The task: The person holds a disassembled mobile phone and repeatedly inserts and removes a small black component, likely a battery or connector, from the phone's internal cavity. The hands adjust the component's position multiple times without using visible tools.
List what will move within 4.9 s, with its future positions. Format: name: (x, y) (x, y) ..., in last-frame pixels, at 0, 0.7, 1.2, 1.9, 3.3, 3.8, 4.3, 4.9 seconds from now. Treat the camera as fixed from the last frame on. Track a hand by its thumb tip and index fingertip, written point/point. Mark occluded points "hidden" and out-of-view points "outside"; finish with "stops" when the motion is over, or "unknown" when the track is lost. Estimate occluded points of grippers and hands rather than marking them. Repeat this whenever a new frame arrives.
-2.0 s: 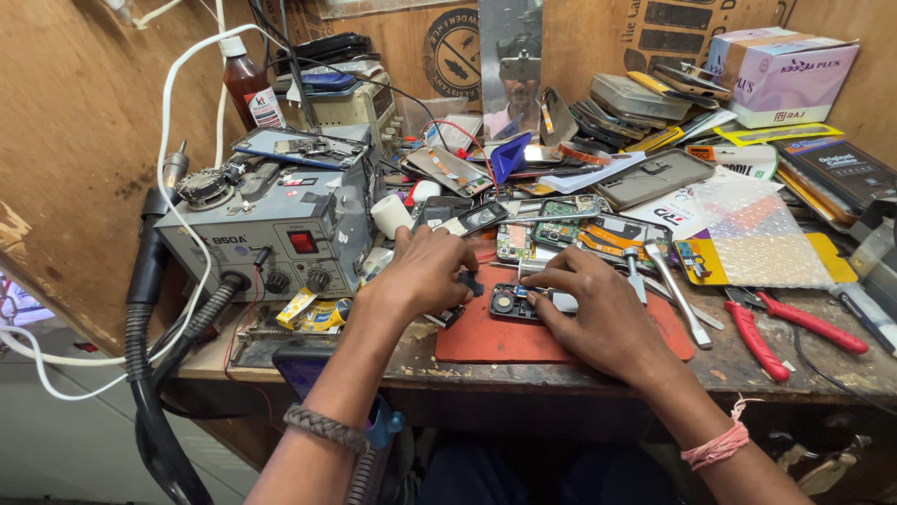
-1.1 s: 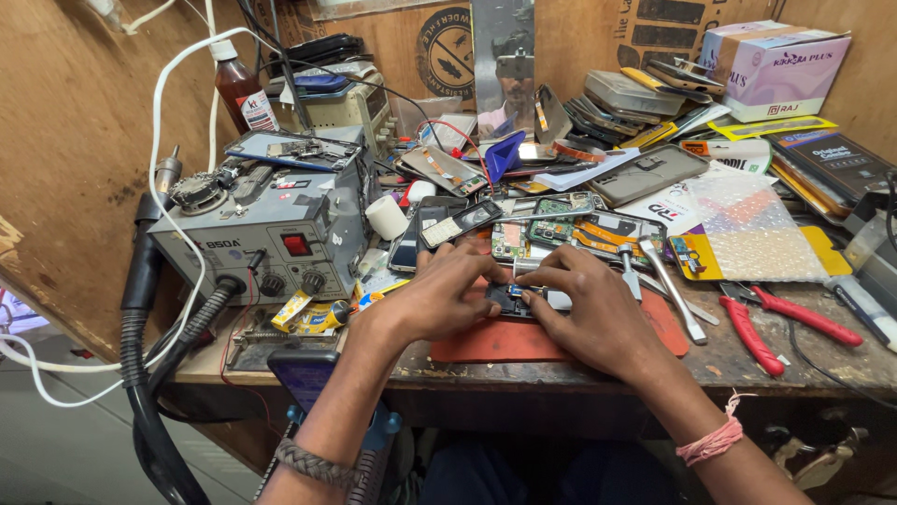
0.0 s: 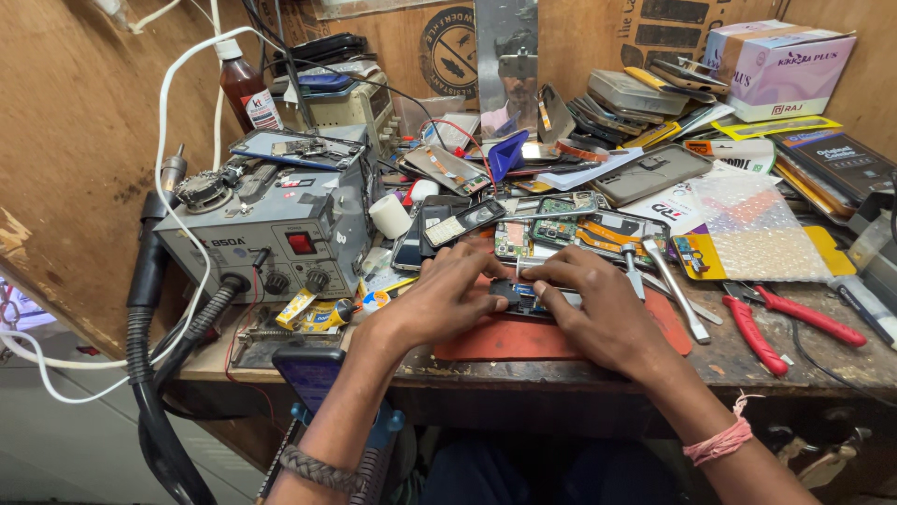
small black plastic cover piece: (500, 290) (493, 257) (489, 260) (479, 275) (496, 296) stops
left hand: (504, 308)/(505, 274) (493, 269)/(485, 237) (489, 273)/(482, 245) (480, 292)/(478, 255) (492, 307)/(503, 280) (500, 310)/(512, 276) stops
right hand: (540, 289)/(530, 279) (553, 318)/(558, 282) (552, 319)/(552, 281) (554, 318)/(565, 283) (551, 321)/(562, 289) (552, 321)/(563, 291) (551, 322)/(562, 291) (549, 320)/(557, 286)

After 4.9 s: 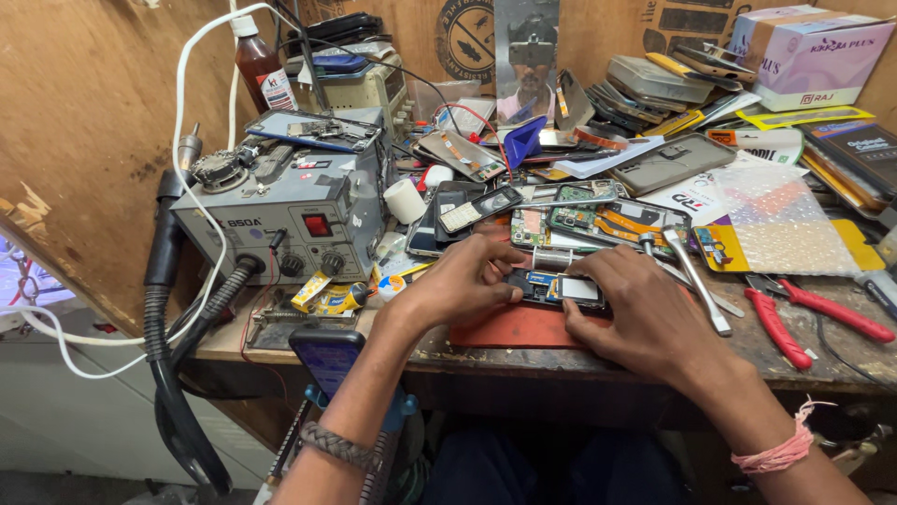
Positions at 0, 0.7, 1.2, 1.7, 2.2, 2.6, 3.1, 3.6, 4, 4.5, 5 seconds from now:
left hand: (523, 300)/(529, 263) (517, 295)/(522, 264) (518, 294)/(517, 262) (503, 270)/(494, 273) (501, 272)/(494, 276) (516, 270)/(494, 265) (524, 272)/(503, 276) (500, 267)/(497, 273) (512, 268)/(504, 279) (511, 269)/(500, 278) (520, 272)/(506, 280)

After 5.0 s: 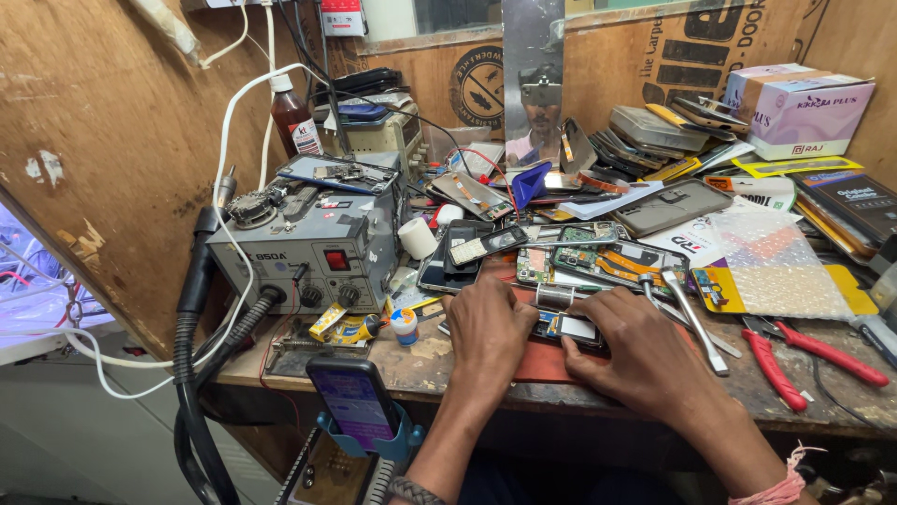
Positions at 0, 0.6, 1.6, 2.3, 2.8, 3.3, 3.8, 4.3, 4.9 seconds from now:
small black plastic cover piece: hidden hidden hidden (484, 302) (517, 311) (519, 316) stops
left hand: (529, 309)/(515, 317) (533, 308)/(518, 316) (486, 283)/(492, 277) (476, 311)/(487, 287) (506, 327)/(521, 296) (507, 329)/(521, 300) (508, 329)/(522, 300) (516, 330)/(527, 304) (524, 329)/(533, 296)

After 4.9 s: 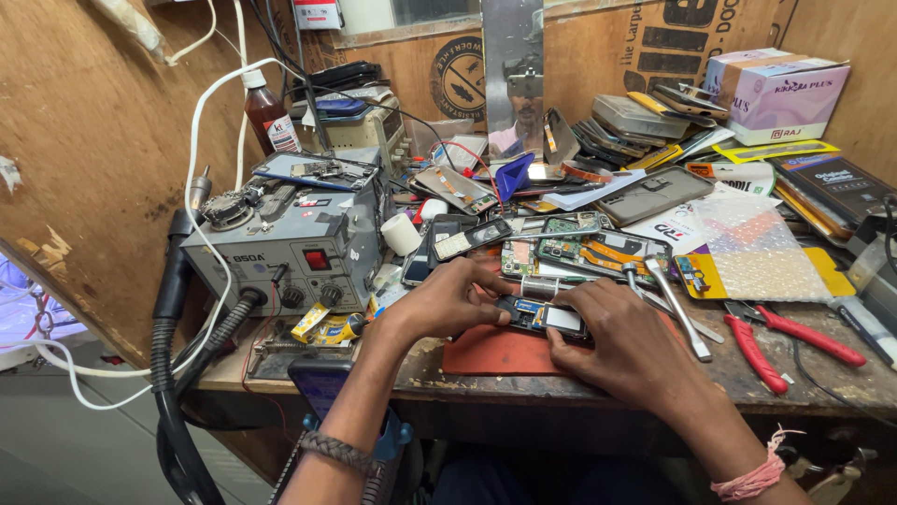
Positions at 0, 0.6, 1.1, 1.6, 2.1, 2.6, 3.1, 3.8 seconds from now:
disassembled small phone: (542, 317) (542, 319) (540, 316) (531, 305) (539, 307) (545, 301) stops
small black plastic cover piece: (506, 307) (506, 307) (503, 303) (506, 305) (516, 308) (520, 300) stops
left hand: (506, 322)/(515, 289) (509, 324)/(515, 289) (505, 324)/(500, 292) (511, 323)/(508, 296) (524, 323)/(513, 302) (519, 315)/(523, 290) stops
right hand: (553, 337)/(560, 305) (553, 337)/(562, 305) (554, 340)/(556, 298) (521, 327)/(534, 296) (529, 318)/(536, 295) (531, 313)/(535, 294) stops

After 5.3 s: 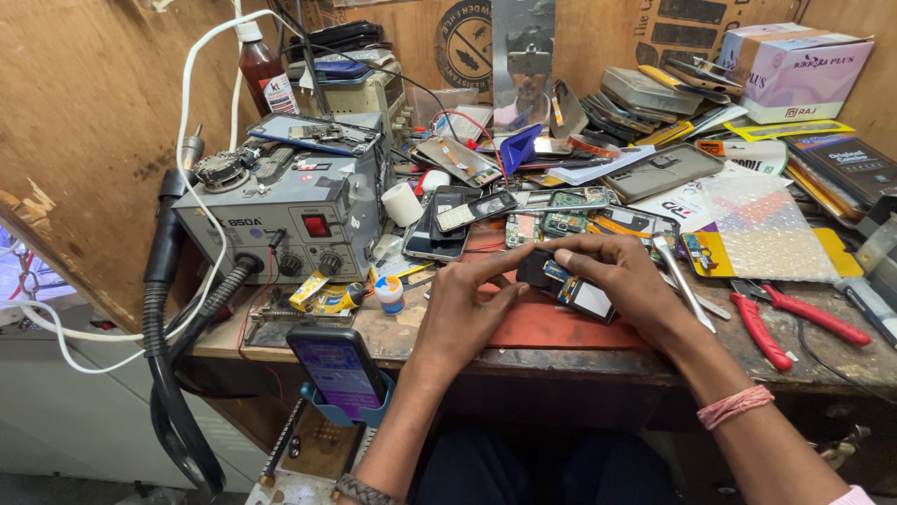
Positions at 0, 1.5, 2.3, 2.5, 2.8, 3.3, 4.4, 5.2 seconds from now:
disassembled small phone: (568, 286) (567, 296) (565, 298) (564, 299) (565, 298) (567, 294) (554, 299) (554, 290)
small black plastic cover piece: (534, 269) (531, 270) (534, 272) (534, 273) (535, 272) (536, 264) (518, 284) (515, 283)
left hand: (524, 287)/(531, 238) (525, 287)/(527, 269) (524, 283)/(526, 267) (523, 283)/(523, 267) (524, 283)/(524, 270) (530, 285)/(527, 253) (537, 305)/(522, 263) (518, 297)/(515, 261)
right hand: (560, 259)/(541, 252) (548, 274)/(541, 260) (547, 270)/(542, 265) (546, 270)/(542, 265) (546, 276)/(544, 262) (551, 263)/(541, 262) (556, 324)/(569, 282) (566, 308)/(571, 276)

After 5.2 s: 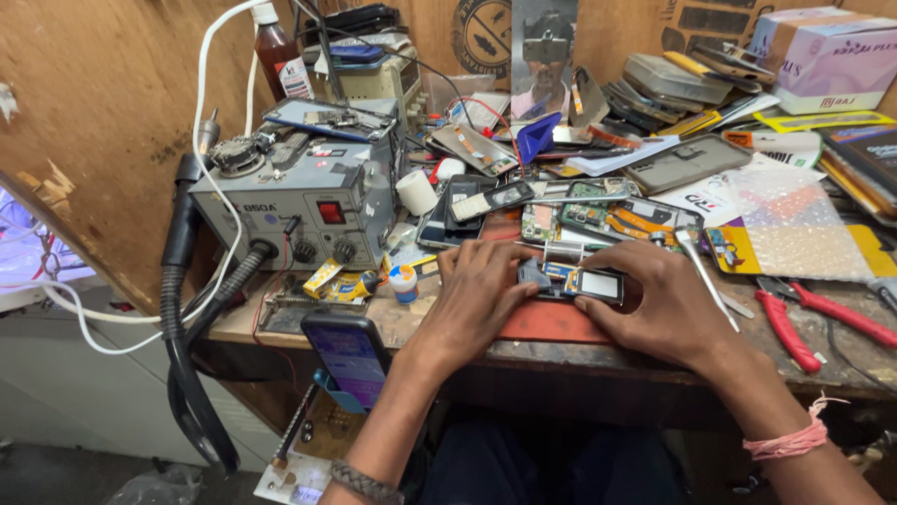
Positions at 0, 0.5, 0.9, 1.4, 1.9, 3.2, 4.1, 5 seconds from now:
small black plastic cover piece: (531, 275) (503, 261) hidden hidden hidden hidden hidden hidden
left hand: (534, 289)/(532, 252) (496, 269)/(494, 232) (536, 295)/(532, 264) (535, 287)/(523, 271) (522, 284)/(516, 277) (518, 276)/(525, 264) (532, 290)/(521, 279) (538, 250)/(530, 243)
right hand: (583, 302)/(589, 269) (586, 303)/(593, 268) (583, 302)/(594, 260) (575, 307)/(582, 262) (569, 303)/(576, 263) (569, 307)/(576, 267) (572, 307)/(582, 274) (573, 293)/(585, 251)

